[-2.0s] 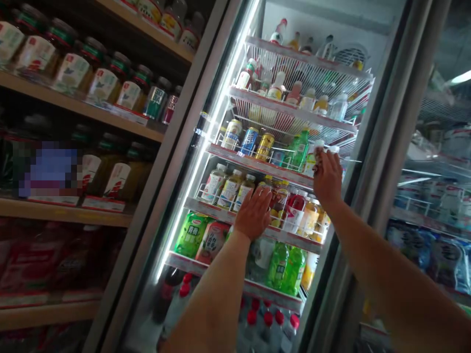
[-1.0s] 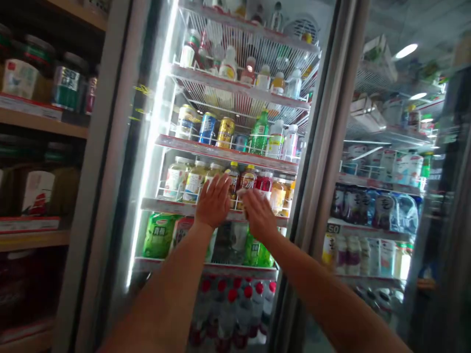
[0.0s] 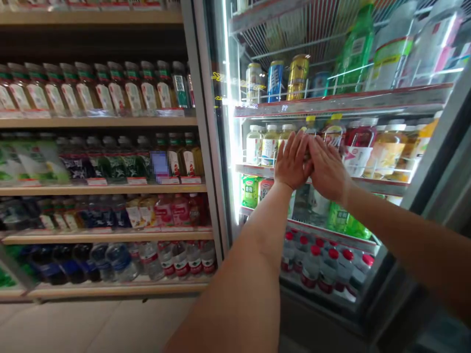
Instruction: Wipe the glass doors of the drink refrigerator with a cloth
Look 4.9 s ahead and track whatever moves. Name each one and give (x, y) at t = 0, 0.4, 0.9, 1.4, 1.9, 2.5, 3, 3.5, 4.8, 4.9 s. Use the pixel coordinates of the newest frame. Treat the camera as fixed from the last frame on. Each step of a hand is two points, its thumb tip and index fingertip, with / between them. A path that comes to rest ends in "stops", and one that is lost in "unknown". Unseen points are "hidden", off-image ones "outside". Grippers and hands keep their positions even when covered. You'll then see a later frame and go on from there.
pinkish patterned cloth: (310, 157) (321, 163) (323, 163) (302, 184) (291, 163) (284, 180) (274, 164) (290, 146) (311, 186) (310, 177)
left hand: (313, 159)/(304, 138) (310, 160)/(312, 143) (334, 179)/(333, 164) (305, 194)/(309, 178) (295, 178)/(296, 159) (289, 189)/(291, 170) (282, 175)/(279, 157) (291, 166)/(295, 145) (299, 192)/(316, 182) (300, 184)/(317, 174)
right hand: (312, 164)/(307, 138) (380, 138)/(386, 110) (375, 144)/(383, 114) (377, 143)/(382, 114) stops

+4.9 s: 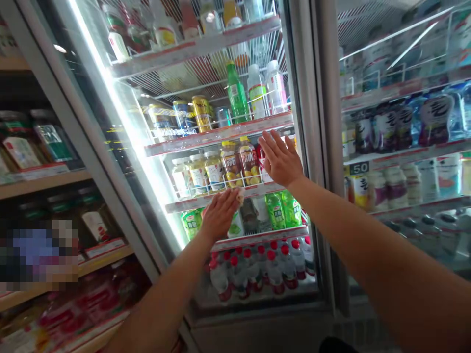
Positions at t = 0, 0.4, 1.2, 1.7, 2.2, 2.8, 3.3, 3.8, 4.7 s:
pinkish patterned cloth: (236, 197) (228, 187) (214, 151) (224, 148) (262, 180) (228, 172) (247, 208) (202, 165) (191, 171)
left hand: (231, 207)/(240, 194) (224, 197)/(227, 179) (221, 170)/(216, 147) (234, 168)/(231, 147) (249, 193)/(264, 184) (226, 188)/(233, 171) (232, 218)/(248, 211) (218, 175)/(204, 158) unknown
right hand: (267, 158)/(258, 137) (268, 157)/(258, 137) (267, 156)/(258, 137) (267, 157)/(257, 137) (266, 156)/(258, 137) (266, 158)/(258, 137) (266, 157)/(258, 138) (267, 158)/(258, 139) (206, 187)/(192, 175)

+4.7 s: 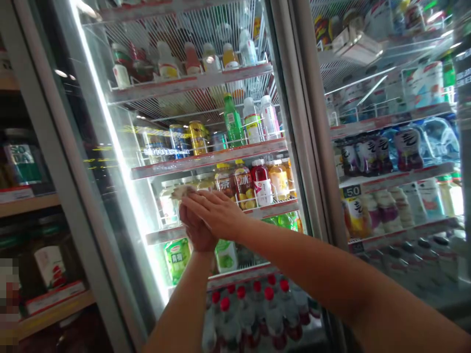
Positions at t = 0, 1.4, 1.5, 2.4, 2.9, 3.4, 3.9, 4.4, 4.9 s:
pinkish patterned cloth: (184, 197) (255, 222) (255, 202) (257, 166) (268, 161) (261, 166) (253, 174) (229, 179) (212, 191)
right hand: (199, 216)/(185, 202) (263, 219)/(246, 212) (262, 204)/(247, 195) (260, 176)/(250, 160) (260, 175)/(258, 151) (258, 178)/(250, 161) (259, 177)/(245, 166) (238, 183)/(221, 171) (221, 200)/(204, 193)

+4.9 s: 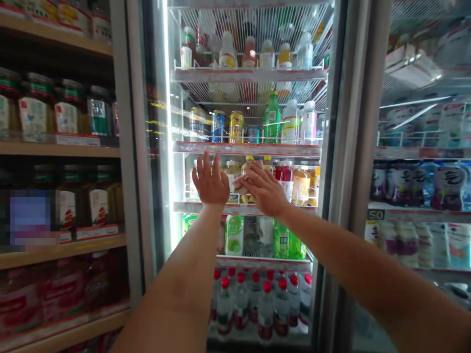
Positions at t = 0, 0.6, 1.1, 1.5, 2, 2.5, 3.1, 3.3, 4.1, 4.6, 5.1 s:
pinkish patterned cloth: (247, 177) (255, 181) (263, 189) (267, 177) (264, 173) (264, 173) (253, 181) (284, 143) (274, 153) (259, 151) (258, 162)
right hand: (252, 187)/(239, 177) (258, 199)/(244, 191) (269, 197)/(256, 187) (271, 185)/(260, 172) (267, 183)/(256, 172) (268, 184)/(256, 170) (261, 185)/(248, 176) (277, 158)/(269, 139) (277, 161)/(267, 149) (265, 161)/(250, 154) (267, 174)/(253, 164)

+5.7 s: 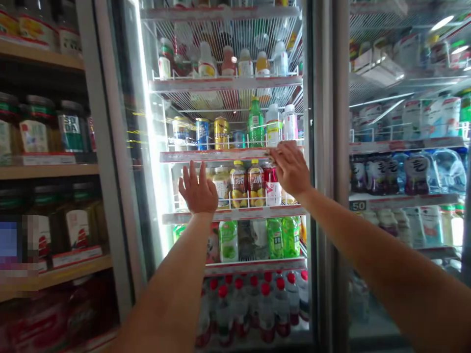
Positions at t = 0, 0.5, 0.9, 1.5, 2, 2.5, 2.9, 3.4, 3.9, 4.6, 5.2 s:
pinkish patterned cloth: (279, 153) (274, 128) (212, 146) (230, 178) (282, 169) (295, 161) (268, 194) (278, 231) (230, 270) (283, 281) (224, 284)
left hand: (209, 180)/(203, 162) (208, 180)/(202, 163) (208, 180)/(203, 163) (208, 181)/(202, 163) (209, 181)/(203, 163) (207, 188)/(200, 170) (179, 232)/(165, 219) stops
right hand: (276, 167)/(265, 152) (267, 136)/(264, 122) (215, 159)/(202, 147) (236, 187)/(222, 176) (277, 182)/(270, 170) (292, 171)/(288, 157) (264, 209)/(256, 193) (273, 246)/(263, 232) (233, 286)/(220, 270) (287, 291)/(272, 282) (231, 297)/(218, 287)

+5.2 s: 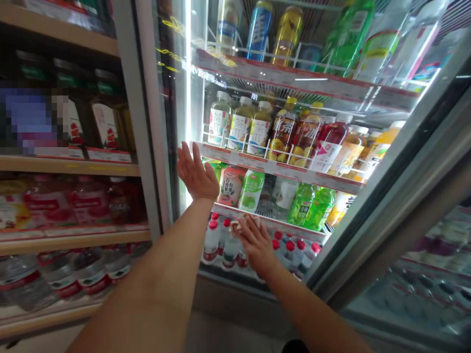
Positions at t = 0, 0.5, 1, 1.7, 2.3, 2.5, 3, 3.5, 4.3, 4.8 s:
pinkish patterned cloth: (240, 227) (290, 148) (224, 172) (339, 91) (239, 108) (345, 68) (298, 130) (284, 135) (428, 9) hidden
left hand: (208, 164)/(194, 145) (208, 163)/(193, 144) (205, 163)/(192, 144) (203, 163)/(191, 143) (203, 164)/(190, 143) (204, 162)/(190, 142) (207, 159)/(191, 140) (297, 159)/(284, 132) (419, 65)/(445, 24) unknown
right hand: (245, 240)/(234, 228) (282, 166)/(278, 144) (225, 188)/(214, 171) (321, 110)/(328, 75) (238, 129)/(224, 105) (333, 93)/(335, 54) (288, 149)/(287, 118) (272, 163)/(277, 131) (349, 175)/(362, 148) (348, 176)/(366, 149)

